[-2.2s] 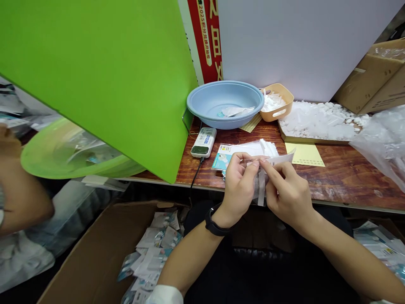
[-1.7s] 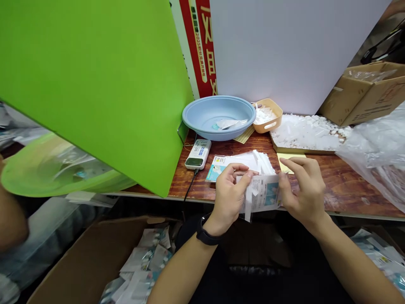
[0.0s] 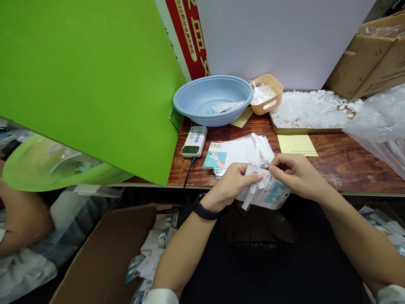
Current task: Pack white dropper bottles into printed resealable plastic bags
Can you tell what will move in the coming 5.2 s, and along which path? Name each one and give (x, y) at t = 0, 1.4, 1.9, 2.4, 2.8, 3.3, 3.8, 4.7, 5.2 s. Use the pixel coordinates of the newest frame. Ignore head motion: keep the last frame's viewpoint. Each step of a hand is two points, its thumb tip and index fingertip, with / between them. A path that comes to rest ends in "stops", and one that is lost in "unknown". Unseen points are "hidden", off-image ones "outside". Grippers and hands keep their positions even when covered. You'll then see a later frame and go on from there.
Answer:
printed resealable plastic bag: (266, 189) (254, 176) (255, 178) (256, 177) (256, 178) (253, 180) (253, 173) (252, 170) (252, 175)
white adhesive liner strip: (251, 194) (243, 186) (245, 188) (244, 188) (249, 187) (247, 190) (241, 184) (245, 182) (245, 188)
left hand: (267, 177)/(265, 179) (248, 156)/(251, 161) (248, 159)/(253, 160) (247, 155)/(252, 163) (246, 151)/(257, 161) (246, 152)/(256, 164) (237, 149)/(249, 157) (239, 146)/(249, 159) (240, 149)/(249, 163)
right hand: (270, 169)/(274, 177) (251, 185)/(242, 164) (254, 188)/(244, 169) (259, 193)/(248, 175) (262, 184)/(252, 161) (256, 191)/(243, 175) (258, 192)/(246, 178) (266, 188)/(254, 168) (250, 195)/(239, 174)

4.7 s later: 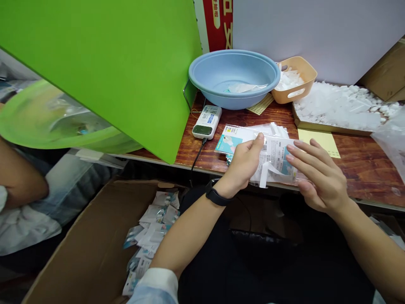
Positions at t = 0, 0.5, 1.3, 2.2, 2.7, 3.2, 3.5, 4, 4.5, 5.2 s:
printed resealable plastic bag: (276, 160) (275, 167) (282, 162) (282, 171) (281, 172) (285, 176) (284, 175) (281, 161) (272, 144) (279, 143)
white adhesive liner strip: (265, 172) (264, 179) (284, 174) (283, 182) (283, 183) (290, 182) (294, 183) (348, 176) (343, 168) (327, 169)
left hand: (266, 131)/(273, 148) (265, 135)/(273, 152) (261, 170)/(291, 148) (266, 169)/(285, 170) (268, 173)/(285, 173) (270, 174)/(286, 176) (267, 171)/(282, 172) (259, 164)/(277, 162) (272, 166)/(280, 155) (278, 178)/(304, 169)
right hand: (290, 183)/(282, 159) (267, 187)/(261, 162) (295, 173)/(283, 162) (295, 179)/(288, 182) (292, 180)/(288, 185) (296, 181)/(302, 191) (301, 188)/(311, 197) (330, 169)/(347, 172) (320, 166)/(308, 181) (283, 168)/(276, 163)

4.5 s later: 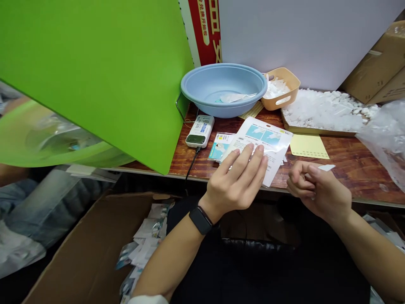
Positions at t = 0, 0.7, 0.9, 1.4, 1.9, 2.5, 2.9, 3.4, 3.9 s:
printed resealable plastic bag: (259, 150) (267, 149) (268, 151) (272, 155) (276, 159) (278, 160) (278, 164) (279, 169) (263, 170)
white adhesive liner strip: (325, 169) (312, 171) (314, 171) (322, 162) (325, 163) (328, 165) (327, 166) (326, 167) (318, 162)
left hand: (261, 171)/(268, 160) (268, 182)/(290, 173) (264, 180)/(285, 168) (261, 173)/(275, 164) (271, 181)/(293, 174) (281, 189)/(297, 178) (280, 193)/(294, 182) (278, 195)/(306, 194) (237, 143)/(246, 146)
right hand: (305, 168)/(296, 184) (272, 173)/(266, 167) (273, 174)/(266, 170) (289, 165)/(304, 183) (292, 169)/(296, 179) (297, 170)/(303, 182) (295, 172)/(303, 187) (293, 171)/(300, 185) (288, 164)/(285, 170)

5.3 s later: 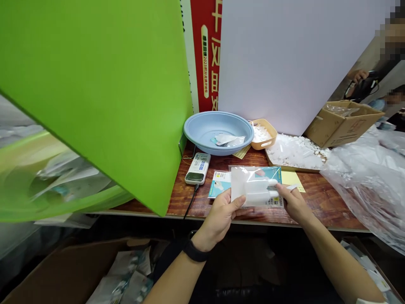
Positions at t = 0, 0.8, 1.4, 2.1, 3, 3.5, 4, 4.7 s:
printed resealable plastic bag: (256, 186) (249, 187) (254, 167) (226, 133) stops
white adhesive liner strip: (292, 188) (287, 193) (287, 163) hidden hidden hidden hidden hidden
white dropper bottle: hidden hidden hidden hidden hidden hidden (278, 183) (265, 182)
left hand: (249, 195)/(250, 187) (249, 191)/(243, 181) (228, 176)/(232, 179) (244, 184)/(249, 190) (261, 194)/(266, 191) (271, 195)/(278, 194) unknown
right hand: (274, 184)/(268, 196) (267, 196)/(259, 201) (272, 152)/(267, 162) (259, 122)/(262, 124) (280, 157)/(280, 153) (274, 148)/(276, 150) (269, 180)/(266, 182) (273, 157)/(274, 156)

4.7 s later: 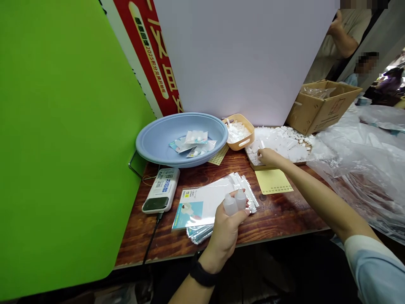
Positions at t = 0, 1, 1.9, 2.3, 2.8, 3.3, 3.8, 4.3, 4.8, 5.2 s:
white dropper bottle: (240, 199) (237, 201) (236, 185) (240, 186) (248, 190) (247, 187) (253, 185) (246, 186) hidden hidden
white dropper bottle: (230, 205) (224, 204) (231, 190) (237, 192) (245, 197) (240, 190) (248, 188) (243, 192) (243, 193) (252, 192)
small white dropper nozzle: (262, 145) (263, 146) (247, 184) (248, 186) (254, 189) (254, 184) (260, 183) hidden hidden hidden
small white dropper nozzle: hidden hidden hidden hidden hidden hidden (277, 171) (246, 189) hidden hidden
left hand: (251, 209)/(245, 192) (241, 207)/(237, 200) (236, 194)/(239, 190) (241, 195)/(243, 194) (250, 196)/(250, 198) (246, 194)/(246, 196) (253, 191)/(255, 190) (246, 196)/(246, 198) (244, 195)/(243, 201) (254, 193)/(254, 197)
right hand: (255, 157)/(256, 154) (264, 152)/(261, 154) (248, 182)/(244, 182) (249, 183)/(249, 182) (252, 188)/(256, 189) (285, 158)/(281, 159) (282, 163)/(280, 166) (255, 191)/(244, 178) (248, 198)/(236, 185) (265, 198)/(251, 186)

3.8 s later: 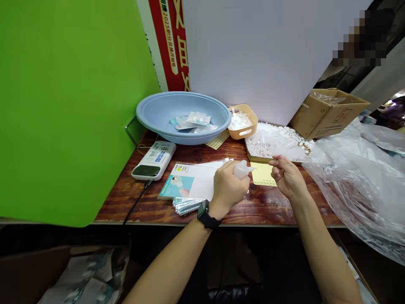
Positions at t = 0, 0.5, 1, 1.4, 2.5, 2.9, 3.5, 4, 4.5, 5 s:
white dropper bottle: (246, 169) (238, 169) hidden hidden (247, 173) (245, 170) (239, 182) (230, 184) (225, 192) (224, 194)
white dropper bottle: (240, 171) (234, 175) (234, 175) (243, 177) (238, 179) (236, 174) (228, 183) (221, 184) (210, 181) (215, 184)
small white dropper nozzle: (252, 168) hidden hidden hidden (254, 172) (253, 168) (249, 182) (237, 184) hidden hidden
small white dropper nozzle: (271, 161) (238, 166) hidden hidden hidden hidden (233, 173) (228, 172) (214, 170) (218, 171)
white bottle cap: hidden hidden hidden hidden hidden hidden (259, 181) (243, 185) (241, 191) (237, 192)
white bottle cap: hidden hidden hidden hidden hidden hidden (272, 188) (255, 190) (255, 195) (248, 197)
left hand: (244, 175)/(246, 174) (236, 178)/(236, 180) (234, 177)/(232, 183) (245, 177)/(244, 182) (246, 176)/(245, 171) (245, 174)/(245, 168) (235, 193)/(238, 188) (226, 194)/(229, 189) (219, 198)/(223, 195) (223, 198)/(223, 197)
right hand: (277, 154)/(275, 158) (246, 170)/(238, 155) (238, 178)/(229, 161) (254, 181)/(244, 167) unknown

